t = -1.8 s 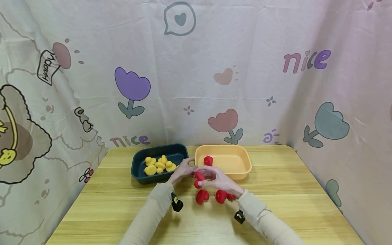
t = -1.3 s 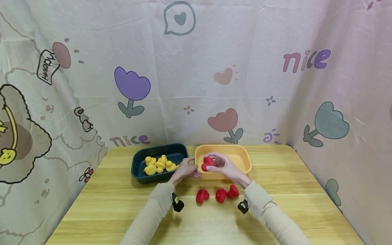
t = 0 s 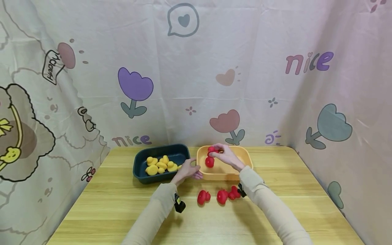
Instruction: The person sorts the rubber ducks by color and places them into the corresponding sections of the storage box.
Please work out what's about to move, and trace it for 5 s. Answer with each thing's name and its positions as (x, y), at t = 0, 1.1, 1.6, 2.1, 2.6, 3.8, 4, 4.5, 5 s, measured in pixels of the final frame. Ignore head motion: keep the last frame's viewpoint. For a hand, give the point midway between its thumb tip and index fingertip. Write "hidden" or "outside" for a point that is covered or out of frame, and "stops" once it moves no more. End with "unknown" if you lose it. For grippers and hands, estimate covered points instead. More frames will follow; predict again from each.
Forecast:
red rubber duck: (213, 151) (211, 164) (211, 171) stops
right hand: (206, 153) (205, 167) (207, 163) (209, 162) (213, 168) (203, 194) (202, 195) (199, 198) (197, 199)

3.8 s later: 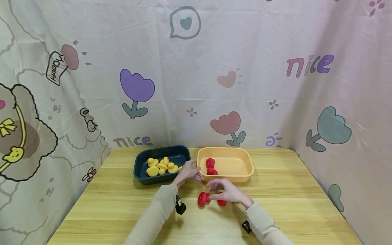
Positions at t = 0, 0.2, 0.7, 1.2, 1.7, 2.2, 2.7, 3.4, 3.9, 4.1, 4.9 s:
red rubber duck: (203, 199) (203, 199) (203, 198) (203, 198) (204, 196) (207, 191) (211, 182) (217, 169) (223, 158) (224, 153) (225, 153)
right hand: (204, 196) (203, 197) (200, 199) (198, 201) (198, 199) (201, 192) (204, 183) (212, 169) (220, 157) (222, 152) (222, 152)

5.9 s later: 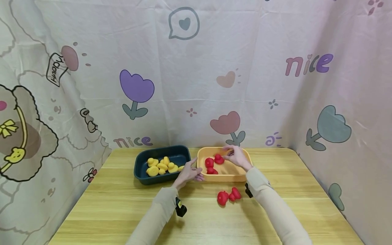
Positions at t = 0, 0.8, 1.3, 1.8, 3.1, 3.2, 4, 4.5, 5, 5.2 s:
red rubber duck: (222, 198) (222, 198) (222, 198) (222, 198) (222, 198) (222, 198) (222, 198) (222, 196) (222, 192) (221, 190)
right hand: (220, 155) (225, 165) (227, 179) (226, 189) (218, 198) (218, 199) (218, 201) (218, 200) (217, 195) (217, 193)

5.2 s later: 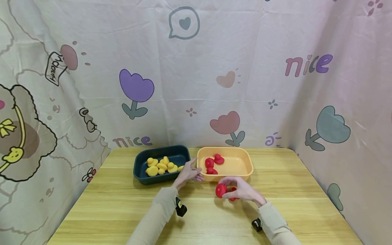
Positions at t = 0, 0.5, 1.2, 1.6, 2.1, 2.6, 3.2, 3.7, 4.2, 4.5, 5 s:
red rubber duck: (221, 190) (221, 184) (223, 175) (225, 170) (227, 162) (229, 160) (226, 163) (223, 170) stops
right hand: (217, 193) (217, 187) (220, 177) (222, 171) (223, 163) (225, 161) (222, 165) (222, 167) (224, 165) (224, 166) (228, 178)

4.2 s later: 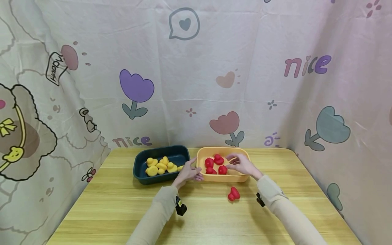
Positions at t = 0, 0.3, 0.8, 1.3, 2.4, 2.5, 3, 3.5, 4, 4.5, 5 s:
right hand: (223, 165) (224, 166) (228, 178) (232, 188) (232, 195) (231, 195) (232, 196) (232, 196) (232, 197) (231, 194) (231, 191)

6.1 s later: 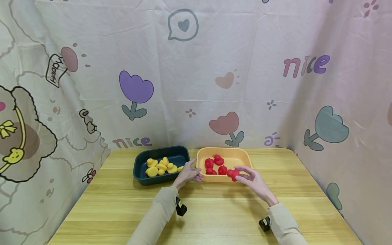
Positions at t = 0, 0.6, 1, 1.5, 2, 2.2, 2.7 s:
red rubber duck: (233, 174) (235, 165) (237, 159) (235, 157) (236, 158) (235, 158) hidden
right hand: (233, 175) (234, 166) (235, 162) (232, 160) stops

